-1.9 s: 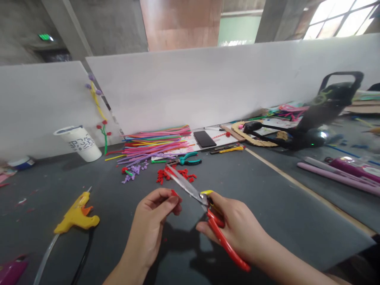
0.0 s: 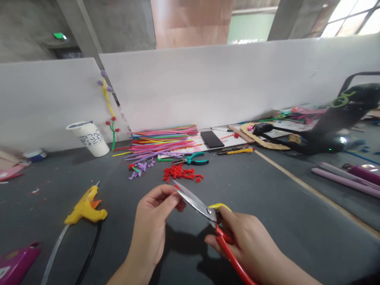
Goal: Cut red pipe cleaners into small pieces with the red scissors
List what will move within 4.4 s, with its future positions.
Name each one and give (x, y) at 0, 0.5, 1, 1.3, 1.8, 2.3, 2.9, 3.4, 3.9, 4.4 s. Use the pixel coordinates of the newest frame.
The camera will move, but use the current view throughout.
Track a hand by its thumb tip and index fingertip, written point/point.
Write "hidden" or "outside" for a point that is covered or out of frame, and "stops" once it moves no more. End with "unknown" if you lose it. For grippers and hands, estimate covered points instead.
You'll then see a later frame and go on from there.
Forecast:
red-handled scissors: (214, 218) (213, 216) (213, 216) (212, 215) (212, 214) (220, 203) (217, 198) (211, 202) (213, 211) (215, 216)
small red pipe cleaner piece: (177, 189) (177, 189) (176, 188) (175, 189) (173, 188) (186, 194) (208, 223) (207, 219) (182, 191) (178, 189)
left hand: (179, 195)/(179, 196) (177, 194)/(179, 196) (178, 193)/(179, 193) (177, 192)/(178, 192) (176, 193)/(177, 190) (189, 199)/(188, 200) (213, 229)/(211, 232) (209, 225)/(209, 225) (183, 194)/(183, 194) (179, 193)/(180, 194)
right hand: (207, 235)/(221, 231) (206, 232)/(222, 229) (206, 232)/(220, 228) (205, 232)/(220, 227) (206, 230)/(221, 226) (213, 216)/(223, 225) (209, 217)/(212, 220) (212, 220)/(214, 222) (206, 230)/(220, 223) (207, 236)/(222, 227)

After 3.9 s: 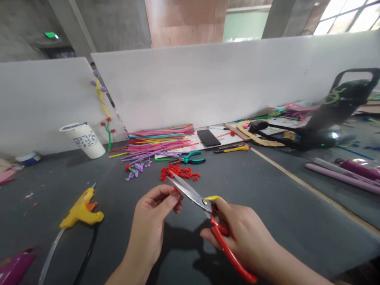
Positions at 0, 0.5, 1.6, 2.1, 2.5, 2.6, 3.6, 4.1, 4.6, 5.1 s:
red-handled scissors: (210, 209) (211, 214) (210, 214) (224, 193) (213, 197) (212, 197) (217, 192) (217, 190) (216, 195) (219, 187)
small red pipe cleaner piece: (177, 191) (172, 189) (169, 190) (205, 215) (209, 223) (210, 223) (199, 207) (171, 191) (159, 198) (163, 196)
left hand: (178, 194)/(178, 194) (175, 192)/(176, 194) (174, 193)/(173, 193) (205, 215)/(206, 220) (207, 219)/(212, 228) (207, 217)/(211, 232) (198, 209)/(197, 212) (172, 195)/(174, 199) (154, 192)/(159, 199) (163, 180)/(164, 179)
right hand: (203, 228)/(217, 221) (203, 234)/(218, 225) (205, 232)/(220, 225) (211, 206)/(210, 210) (204, 215)/(208, 220) (203, 215)/(206, 219) (205, 205)/(205, 207) (207, 203)/(209, 207) (209, 209)/(213, 212) (210, 199)/(215, 204)

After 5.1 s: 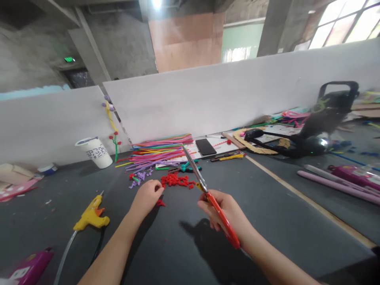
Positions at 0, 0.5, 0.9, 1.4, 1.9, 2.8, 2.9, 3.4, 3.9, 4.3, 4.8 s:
red-handled scissors: (207, 193) (207, 195) (202, 197) (200, 204) (201, 199) (204, 212) (202, 220) (202, 229) stops
small red pipe cleaner piece: (163, 187) (175, 193) (191, 213) (193, 219) (188, 211) (179, 199) (176, 198) (175, 198) (173, 197) stops
left hand: (163, 188)/(164, 187) (177, 192)/(177, 196) (192, 211)/(187, 210) (194, 218)/(194, 219) (188, 212)/(187, 210) (179, 201)/(179, 201) (176, 199)/(176, 200) (174, 200)/(173, 201) (171, 199)/(172, 199) stops
right hand: (199, 204)/(204, 208) (200, 206)/(204, 210) (193, 209)/(195, 214) (198, 219)/(199, 219) (195, 213)/(195, 215) (193, 229)/(205, 225) (192, 237)/(207, 230) (192, 245)/(204, 246) (192, 246)/(204, 248) (193, 243)/(205, 248) (192, 239)/(210, 248)

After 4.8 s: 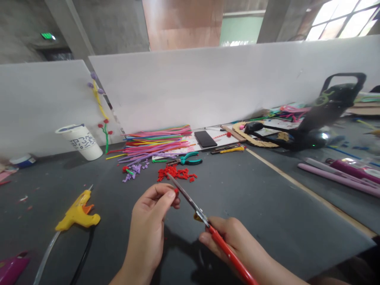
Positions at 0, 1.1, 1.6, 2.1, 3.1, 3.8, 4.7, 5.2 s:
red-handled scissors: (207, 224) (209, 191) (211, 188) (207, 198) (207, 205) (208, 207) stops
small red pipe cleaner piece: (176, 192) (196, 202) (194, 199) (178, 190) (170, 185) stops
left hand: (173, 192)/(175, 193) (195, 201)/(196, 202) (196, 202)/(195, 200) (182, 193)/(180, 192) (174, 189)/(173, 187) stops
right hand: (198, 238)/(217, 246) (197, 206)/(200, 211) (197, 201)/(199, 206) (197, 210)/(206, 210) (203, 225)/(214, 213) (202, 226)/(213, 213) (203, 226)/(215, 217) (202, 226)/(215, 218)

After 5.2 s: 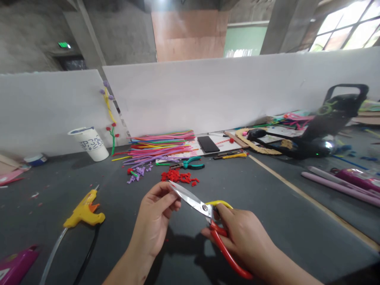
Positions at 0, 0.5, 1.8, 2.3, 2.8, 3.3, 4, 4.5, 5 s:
red-handled scissors: (210, 213) (210, 214) (210, 211) (218, 197) (213, 192) (203, 198) (211, 212) stops
small red pipe cleaner piece: (174, 188) (174, 189) (173, 189) (200, 213) (199, 214) (200, 215) (178, 190) stops
left hand: (177, 192)/(174, 190) (176, 192)/(173, 189) (175, 192)/(172, 188) (201, 218)/(200, 216) (200, 222)/(199, 219) (201, 219)/(200, 216) (179, 193)/(180, 193) stops
right hand: (203, 230)/(216, 222) (203, 231)/(216, 222) (205, 226)/(220, 224) (205, 209)/(206, 215) (200, 207)/(201, 209) (205, 216)/(206, 216) (204, 229)/(215, 222) stops

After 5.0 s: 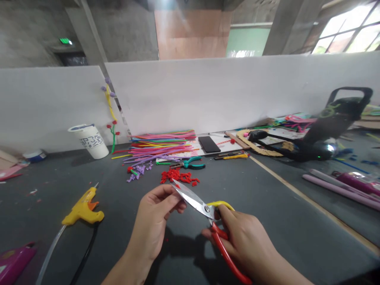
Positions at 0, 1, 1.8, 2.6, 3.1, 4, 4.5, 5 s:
red-handled scissors: (212, 215) (210, 216) (216, 193) (211, 199) (212, 214) (211, 215) (211, 215) (219, 201)
small red pipe cleaner piece: (178, 188) (175, 188) (204, 219) (191, 201) (179, 189) (178, 188) (176, 189) (196, 202)
left hand: (181, 193)/(181, 194) (178, 193)/(177, 192) (208, 225)/(209, 229) (196, 205)/(194, 205) (181, 196)/(181, 196) (181, 197)/(183, 195) (182, 196)/(182, 198) (199, 208)/(199, 210)
right hand: (205, 230)/(218, 224) (202, 230)/(218, 228) (203, 210)/(204, 214) (202, 212)/(208, 213) (205, 232)/(218, 225) (205, 230)/(218, 226) (204, 230)/(219, 229) (210, 212)/(215, 219)

